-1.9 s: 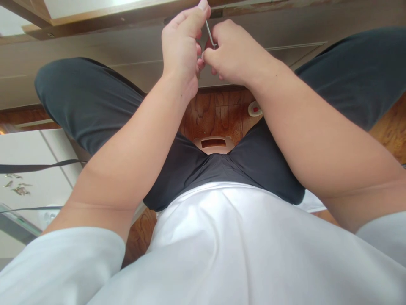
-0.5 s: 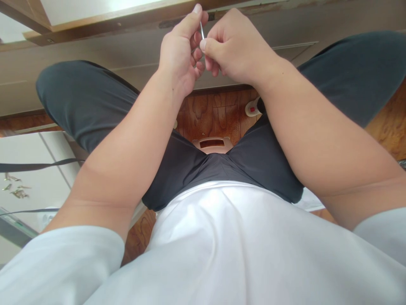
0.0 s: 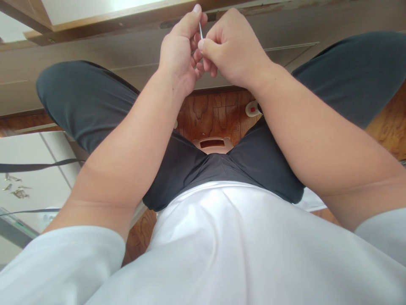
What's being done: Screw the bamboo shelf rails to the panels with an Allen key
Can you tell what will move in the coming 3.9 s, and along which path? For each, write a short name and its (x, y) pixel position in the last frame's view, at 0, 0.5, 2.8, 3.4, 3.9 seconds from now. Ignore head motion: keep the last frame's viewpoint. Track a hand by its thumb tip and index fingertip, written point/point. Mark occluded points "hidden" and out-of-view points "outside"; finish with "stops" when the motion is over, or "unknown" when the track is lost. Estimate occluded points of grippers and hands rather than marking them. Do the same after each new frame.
right hand: (210, 50)/(206, 72) (200, 48)/(210, 62) (199, 54)/(200, 64) (198, 55)/(197, 66) (201, 53)/(205, 66)

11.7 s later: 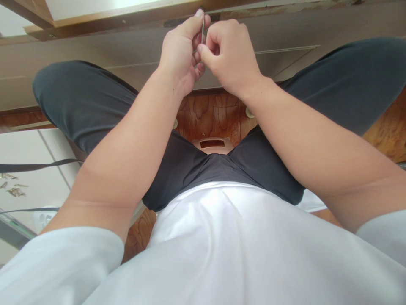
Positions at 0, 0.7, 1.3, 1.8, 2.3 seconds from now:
left hand: (201, 1)/(205, 22) (207, 8)/(203, 28) (208, 7)/(203, 28) outside/(203, 26) outside/(207, 24)
right hand: (206, 47)/(214, 58) (206, 41)/(209, 53) (204, 38)/(206, 48) (204, 37)/(209, 50) (202, 41)/(206, 48)

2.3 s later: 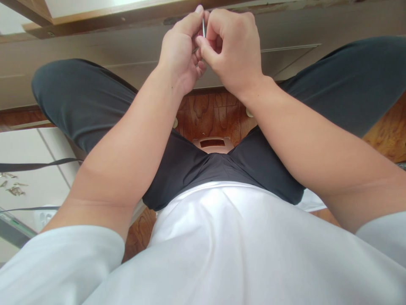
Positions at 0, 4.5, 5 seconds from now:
silver Allen key: (204, 28) (196, 44) (195, 46)
right hand: (202, 40)/(206, 47) (201, 52)/(206, 69) (202, 55)/(208, 71)

